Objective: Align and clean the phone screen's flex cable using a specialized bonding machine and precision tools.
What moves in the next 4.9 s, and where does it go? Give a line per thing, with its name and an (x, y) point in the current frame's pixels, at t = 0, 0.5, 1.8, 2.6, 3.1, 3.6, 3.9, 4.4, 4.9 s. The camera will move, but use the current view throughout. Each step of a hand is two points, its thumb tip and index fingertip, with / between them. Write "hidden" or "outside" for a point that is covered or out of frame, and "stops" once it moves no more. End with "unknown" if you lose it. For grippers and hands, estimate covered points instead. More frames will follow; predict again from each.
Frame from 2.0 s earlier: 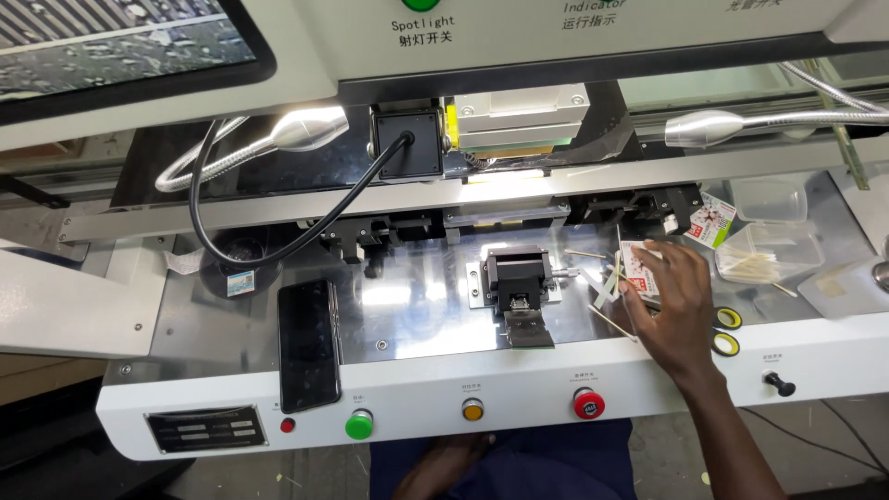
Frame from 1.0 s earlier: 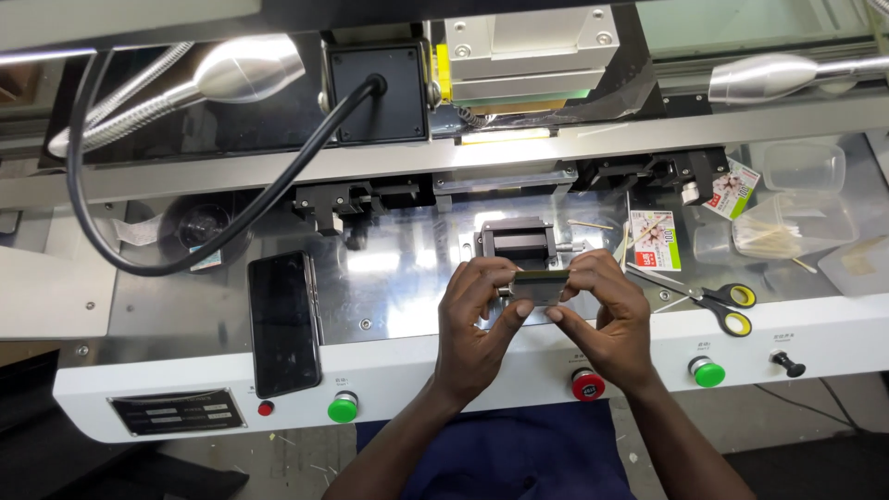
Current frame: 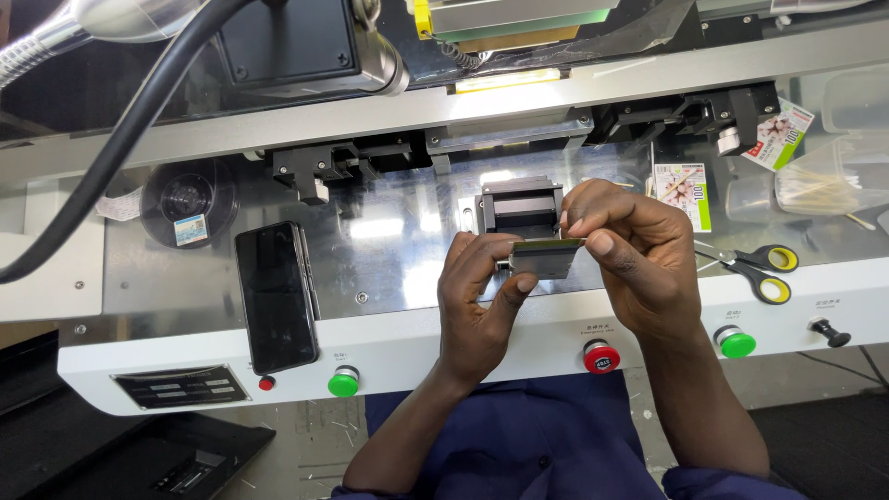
right hand: (594, 236)/(577, 238) (593, 234)/(579, 242) (580, 235)/(570, 245) (584, 233)/(573, 243) (577, 240)/(566, 253) (562, 244)/(557, 258) (561, 247)/(556, 257) (554, 245)/(550, 255) (534, 234)/(530, 246)

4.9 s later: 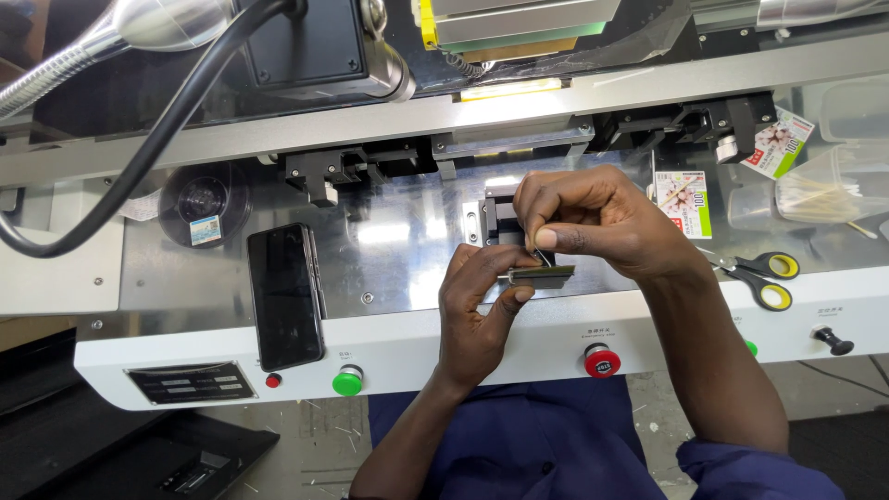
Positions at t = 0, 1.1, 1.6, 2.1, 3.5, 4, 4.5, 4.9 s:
metal clamp holding flex cable: (539, 276) (538, 278) (540, 279) (540, 284) (551, 271) (558, 278) (563, 299) (569, 273)
thin clear backing strip: (542, 257) (504, 245) (483, 247) (596, 254) hidden hidden hidden hidden
left hand: (528, 288)/(537, 257) (525, 289)/(534, 261) (527, 287)/(535, 263) (529, 298)/(538, 266) (543, 277)/(547, 254) (552, 286)/(554, 257) (559, 308)/(563, 281) (558, 293)/(550, 283)
right hand: (535, 236)/(531, 247) (484, 216)/(484, 227) (482, 211)/(482, 223) (634, 227)/(622, 241) unknown

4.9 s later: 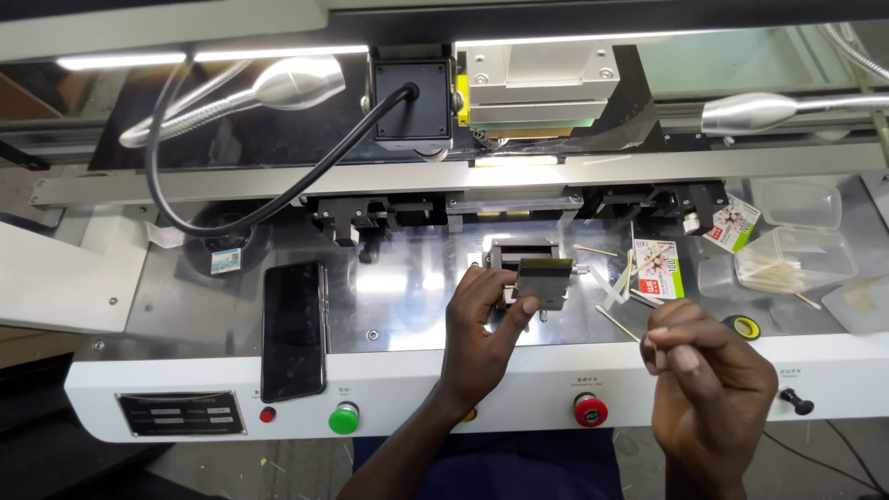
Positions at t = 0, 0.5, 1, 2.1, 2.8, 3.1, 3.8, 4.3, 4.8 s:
metal clamp holding flex cable: (543, 283) (546, 279) (550, 280) (554, 287) (554, 288) (555, 289) (556, 291) (557, 294) (558, 270)
left hand: (533, 297)/(527, 294) (537, 296)/(528, 293) (540, 296)/(532, 292) (545, 299)/(541, 298) (544, 300)/(535, 301) (543, 302)/(539, 302) (544, 303)/(539, 307) (548, 306)/(543, 310) (548, 286)/(546, 302)
right hand: (675, 352)/(651, 342) (617, 307)/(601, 299) (604, 302)/(591, 294) (578, 309)/(573, 303) (574, 310)/(574, 310) (570, 309)/(576, 317) (567, 309)/(566, 314) (570, 312)/(562, 313) (575, 298)/(565, 302)

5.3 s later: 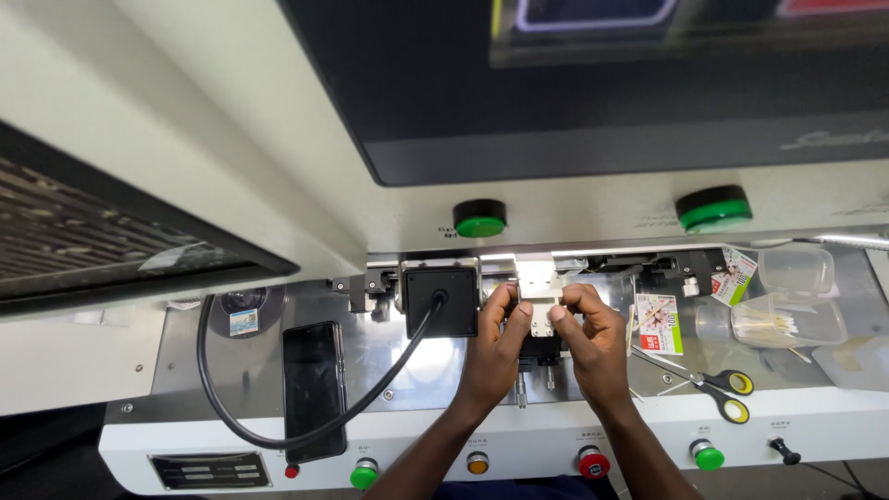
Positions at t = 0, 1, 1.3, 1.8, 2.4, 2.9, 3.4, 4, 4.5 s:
metal clamp holding flex cable: (538, 282) (534, 260) (533, 258) (533, 258) (532, 258) (536, 251) (532, 253) (528, 287) (532, 298)
wooden cotton swab: (799, 354) (799, 354) (799, 354) (799, 354) (799, 354) (799, 354) (799, 354) (799, 354) (794, 322)
left hand: (526, 301)/(545, 309) (519, 275)/(523, 267) (521, 274)/(510, 262) (521, 272)/(515, 261) (519, 272)/(519, 268) (520, 267)/(517, 293) (521, 273)/(513, 306) (514, 299)/(531, 309) (521, 310)/(535, 317)
right hand: (555, 302)/(547, 316) (547, 278)/(541, 282) (545, 274)/(539, 278) (544, 274)/(540, 278) (545, 275)/(540, 279) (550, 275)/(551, 289) (547, 278)/(555, 295) (663, 343)/(666, 330) (789, 328)/(797, 321)

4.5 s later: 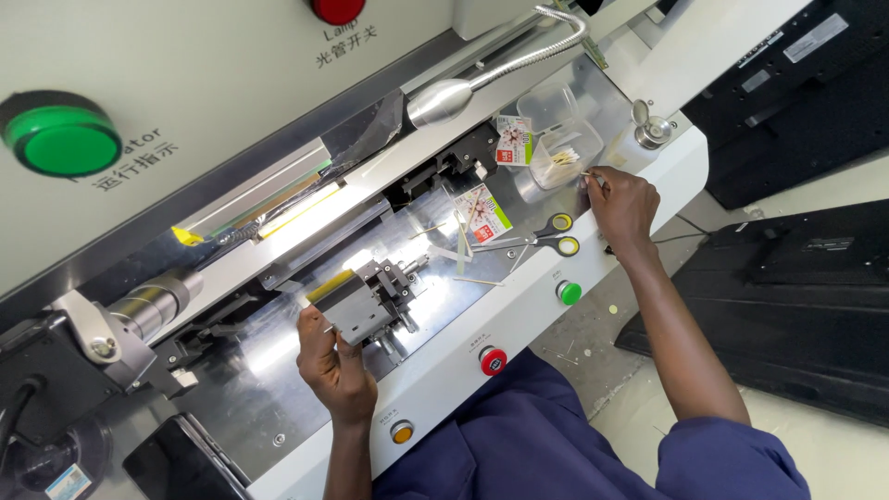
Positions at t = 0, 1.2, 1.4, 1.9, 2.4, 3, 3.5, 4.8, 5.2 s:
wooden cotton swab: (589, 175) (602, 181) (600, 190) (589, 204) (556, 209) stops
clear plastic tub of cotton swabs: (565, 154) (565, 154) (565, 154) (565, 154) (565, 154) (565, 154) (565, 154) (538, 187) (550, 164)
left hand: (342, 328)/(367, 319) (343, 336)/(372, 340) (342, 338)/(375, 335) (345, 336)/(375, 334) (345, 339)/(376, 328) (347, 340)/(366, 312) (342, 343)/(365, 318) (344, 343)/(373, 329) (344, 336)/(373, 332)
right hand: (591, 180)/(593, 171) (598, 199)/(594, 192) (596, 199)/(594, 197) (588, 212)/(587, 212) (573, 215)/(571, 214) (499, 219)/(498, 219) (596, 176)/(574, 168) (566, 184)/(551, 170) (568, 159)/(554, 154)

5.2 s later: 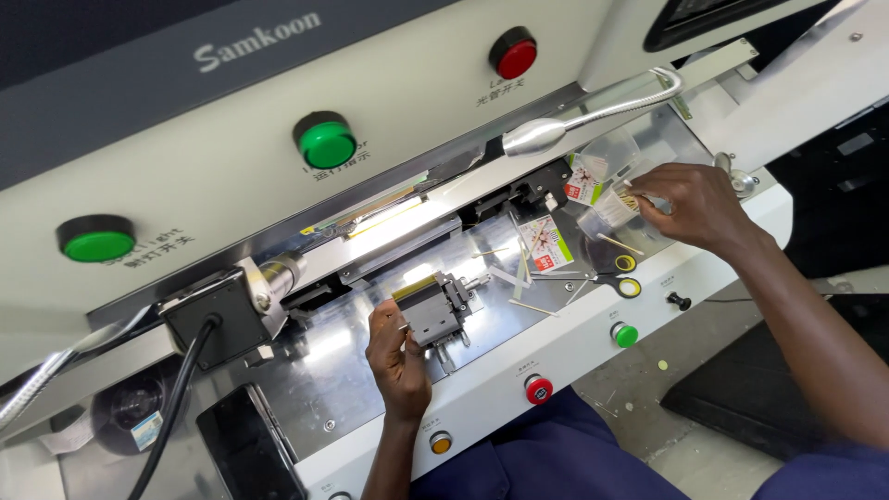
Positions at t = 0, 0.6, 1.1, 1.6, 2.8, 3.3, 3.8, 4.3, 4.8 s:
wooden cotton swab: (633, 192) (766, 180) (758, 189) (732, 180) (416, 199) (428, 195) (415, 206) (410, 205) (394, 214)
right hand: (641, 197)/(627, 190) (771, 176)/(766, 174) (766, 194)/(756, 182) (688, 201)/(681, 202) (425, 203)/(417, 206) (439, 199)/(438, 202) (424, 210)/(420, 207) (423, 206)/(414, 208) (405, 216)/(402, 218)

